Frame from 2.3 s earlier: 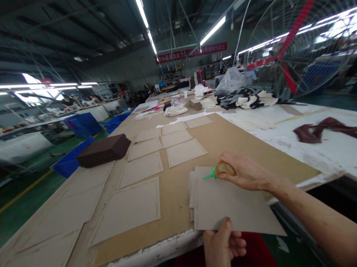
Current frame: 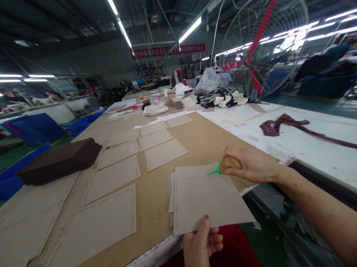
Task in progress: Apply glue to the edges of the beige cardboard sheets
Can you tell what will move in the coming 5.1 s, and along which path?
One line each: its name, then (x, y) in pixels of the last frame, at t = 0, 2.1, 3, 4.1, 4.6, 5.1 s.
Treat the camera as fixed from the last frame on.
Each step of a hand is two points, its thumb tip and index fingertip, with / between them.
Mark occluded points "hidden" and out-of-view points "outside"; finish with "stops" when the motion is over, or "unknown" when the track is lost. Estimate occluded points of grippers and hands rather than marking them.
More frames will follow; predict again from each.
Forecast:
glue bottle with green nozzle: (229, 165) hidden (319, 224) hidden hidden (269, 154)
beige cardboard sheet: (208, 200) (206, 196) (206, 197) (204, 144) (190, 129) (189, 129)
left hand: (210, 214)/(213, 224) (211, 217)/(211, 221) (211, 216)/(212, 222) (199, 153)/(203, 158) (190, 129)/(190, 131) (197, 129)/(198, 132)

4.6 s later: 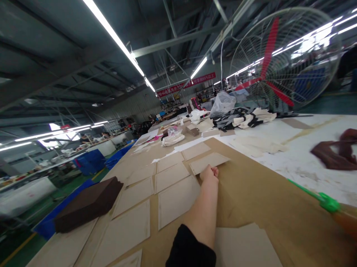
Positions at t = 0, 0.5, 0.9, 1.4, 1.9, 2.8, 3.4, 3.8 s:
beige cardboard sheet: (244, 248) (244, 248) outside (222, 214) (202, 193) (251, 199) (252, 247) outside
left hand: (208, 163)/(209, 164) (215, 164)/(218, 168) outside/(214, 231) (194, 221)/(186, 217) (173, 220)/(168, 216) (189, 223)/(186, 204) outside outside

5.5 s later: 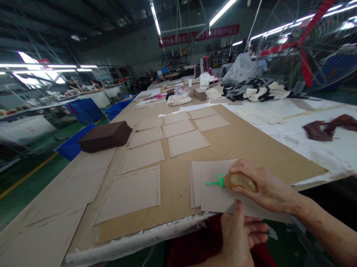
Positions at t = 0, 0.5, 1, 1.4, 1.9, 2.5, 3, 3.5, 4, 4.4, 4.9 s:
glue bottle with green nozzle: (237, 182) (231, 166) (231, 169) (230, 161) (228, 155) (225, 154) (259, 155) (265, 155) (251, 156) (282, 157) (261, 159)
right hand: (236, 188)/(232, 178) (229, 171)/(226, 162) (229, 175)/(227, 165) (227, 167)/(226, 158) (227, 162)/(226, 154) (224, 162)/(225, 153) (256, 163)/(256, 154) (261, 162)/(259, 154) (248, 164)/(247, 153) (278, 163)/(275, 154) (258, 165)/(256, 155)

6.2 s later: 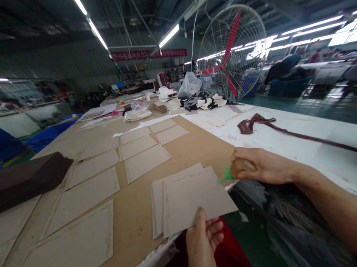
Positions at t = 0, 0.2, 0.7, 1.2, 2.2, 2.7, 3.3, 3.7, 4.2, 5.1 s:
glue bottle with green nozzle: (241, 168) (236, 165) (252, 181) (258, 185) (257, 155) (249, 156) stops
beige cardboard sheet: (195, 199) (195, 199) (194, 198) (195, 198) (190, 158) (188, 144) (190, 147) stops
beige cardboard sheet: (158, 207) (158, 207) (158, 207) (158, 207) (158, 207) (158, 207) (158, 207) (190, 194) (190, 201) (206, 213)
right hand: (238, 176)/(234, 165) (236, 174)/(232, 164) (254, 193)/(246, 179) (259, 196)/(251, 182) (255, 155)/(256, 148) (247, 153)/(251, 150) stops

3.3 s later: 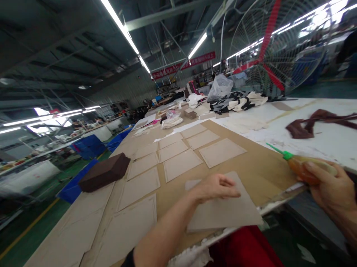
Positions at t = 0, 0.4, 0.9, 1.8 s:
beige cardboard sheet: (223, 206) (223, 202) (224, 207) (239, 226)
left hand: (239, 192)/(236, 184) (200, 219)/(200, 181) (203, 195)/(199, 184) (228, 234)/(235, 233)

